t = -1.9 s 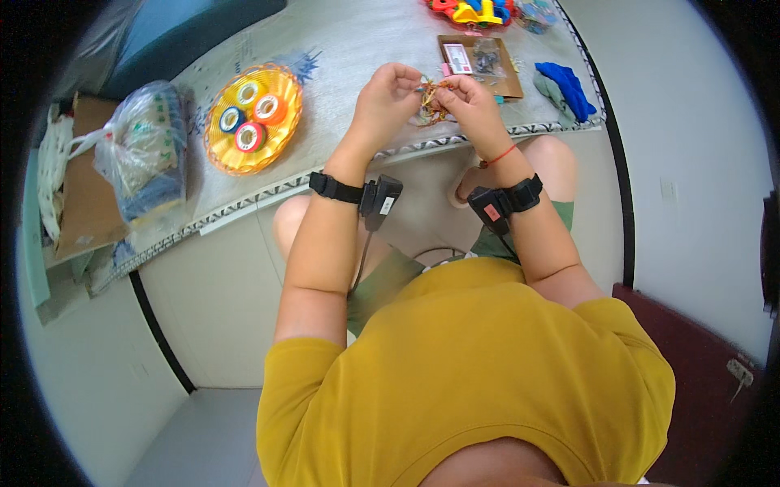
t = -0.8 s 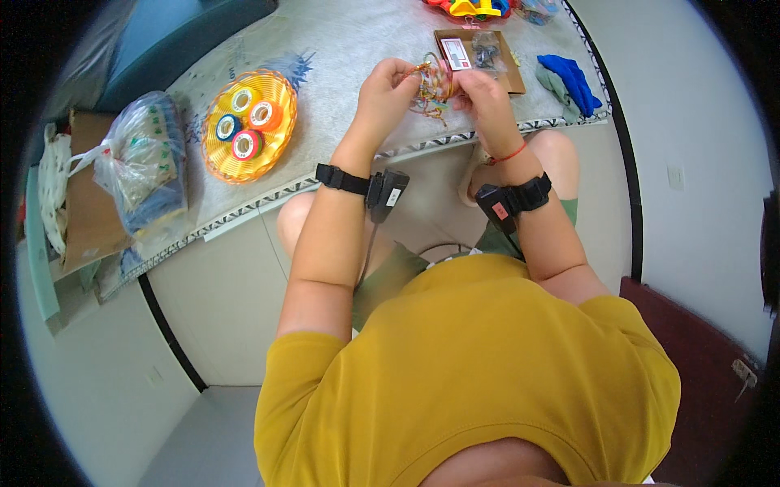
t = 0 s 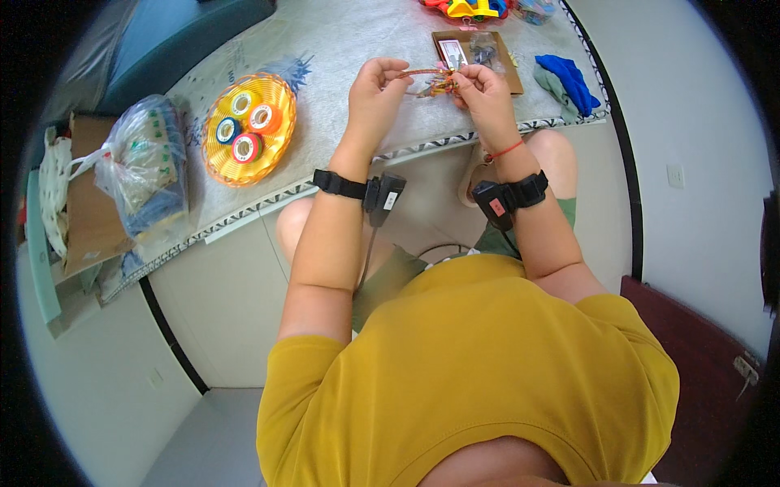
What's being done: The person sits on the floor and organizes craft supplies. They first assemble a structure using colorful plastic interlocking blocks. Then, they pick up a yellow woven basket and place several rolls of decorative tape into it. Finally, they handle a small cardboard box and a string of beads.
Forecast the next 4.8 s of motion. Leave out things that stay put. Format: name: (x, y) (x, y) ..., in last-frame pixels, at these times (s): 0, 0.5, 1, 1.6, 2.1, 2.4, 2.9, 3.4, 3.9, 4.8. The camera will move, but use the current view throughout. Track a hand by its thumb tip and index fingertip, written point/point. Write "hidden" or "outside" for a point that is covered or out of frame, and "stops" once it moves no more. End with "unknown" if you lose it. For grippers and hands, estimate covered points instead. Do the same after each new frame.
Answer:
bunch of multicolored beaded strings: (438, 83) (432, 90) (422, 95) (434, 87) (441, 84) (423, 80) (427, 86) (436, 80) (421, 100) (425, 87)
left hand: (407, 78)/(404, 68) (403, 79)/(405, 75) (397, 74)/(414, 81) (417, 94)/(416, 84) (433, 104)/(433, 104) (423, 101)/(421, 98) (413, 88)/(417, 85) (427, 101)/(423, 90) (402, 76)/(412, 84) (386, 76)/(390, 81)
right hand: (453, 74)/(451, 75) (443, 80)/(447, 76) (441, 84)/(447, 71) (445, 82)/(444, 76) (439, 84)/(440, 84) (430, 88)/(425, 85) (439, 84)/(433, 87) (455, 75)/(444, 78) (432, 93)/(431, 94) (459, 77)/(444, 84)

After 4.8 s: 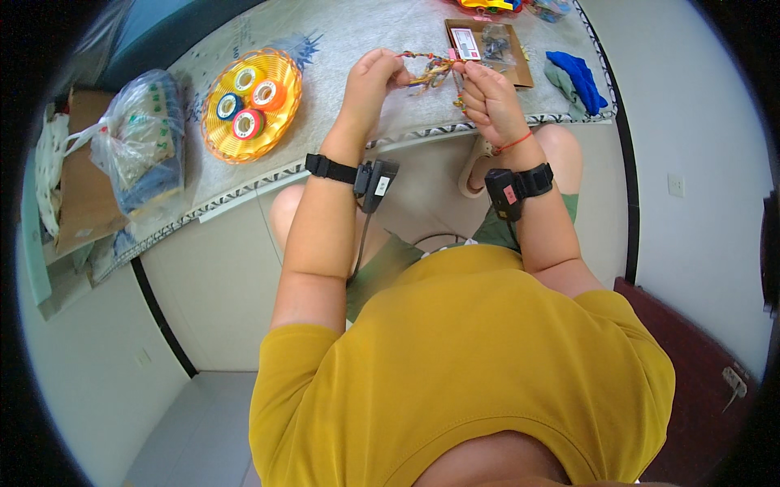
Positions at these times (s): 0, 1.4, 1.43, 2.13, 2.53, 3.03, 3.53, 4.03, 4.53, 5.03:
bunch of multicolored beaded strings: (436, 72) (441, 79) (441, 80) (435, 77) (444, 75) (439, 100) stops
left hand: (397, 59)/(402, 64) (431, 77)/(423, 64) (431, 79)/(424, 66) (393, 56)/(395, 63) (387, 54)/(386, 47) (427, 85)/(429, 65) (434, 92)/(430, 72) (424, 74)/(427, 66) (426, 75)/(428, 72) (427, 80)/(429, 80)
right hand: (471, 65)/(455, 71) (466, 62)/(450, 70) (466, 63)/(450, 71) (474, 63)/(463, 71) (474, 63)/(460, 68) (440, 76)/(427, 78) (436, 75)/(425, 82) (443, 79)/(430, 80) (451, 79)/(439, 83) (443, 83)/(435, 88)

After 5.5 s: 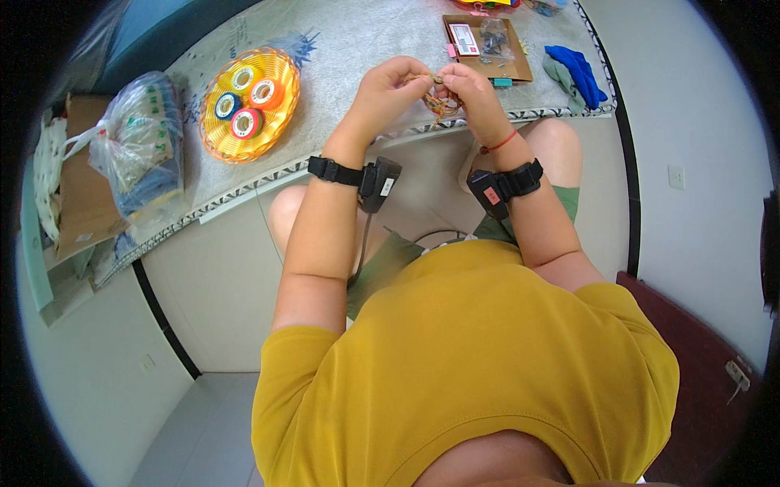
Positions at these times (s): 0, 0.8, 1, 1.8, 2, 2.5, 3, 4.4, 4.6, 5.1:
bunch of multicolored beaded strings: (441, 99) (437, 97) (437, 94) (450, 92) (450, 88) (446, 74) (437, 75) (459, 76) (522, 39) (475, 41)
left hand: (427, 80)/(428, 79) (421, 71)/(426, 83) (424, 72)/(428, 77) (432, 93)/(429, 80) (420, 81)/(418, 71) (399, 64)/(397, 46) (403, 70)/(399, 55) (431, 78)/(428, 57) (426, 75)/(418, 58) (428, 79)/(417, 56)
right hand: (442, 80)/(434, 83) (451, 73)/(439, 85) (459, 66)/(450, 78) (475, 58)/(463, 61) (475, 57)/(455, 51) (478, 59)/(471, 47) (475, 62)/(470, 43) (454, 74)/(448, 61) (521, 40)/(522, 30) (468, 66)/(475, 45)

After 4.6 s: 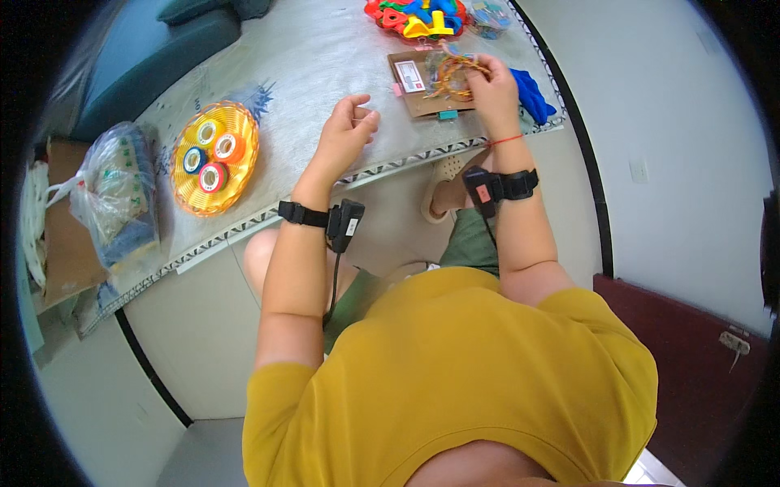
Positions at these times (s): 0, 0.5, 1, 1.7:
bunch of multicolored beaded strings: (453, 75) (409, 85) (406, 125) (406, 125)
small shallow cardboard box: (433, 83) (433, 83) (428, 83) (389, 87)
left hand: (376, 116)/(369, 100) (379, 119)/(367, 98) (354, 135)/(348, 121) (330, 167)/(320, 154)
right hand: (465, 69)/(466, 59) (416, 102)/(422, 80) (447, 86)/(465, 65) (422, 104)/(419, 100)

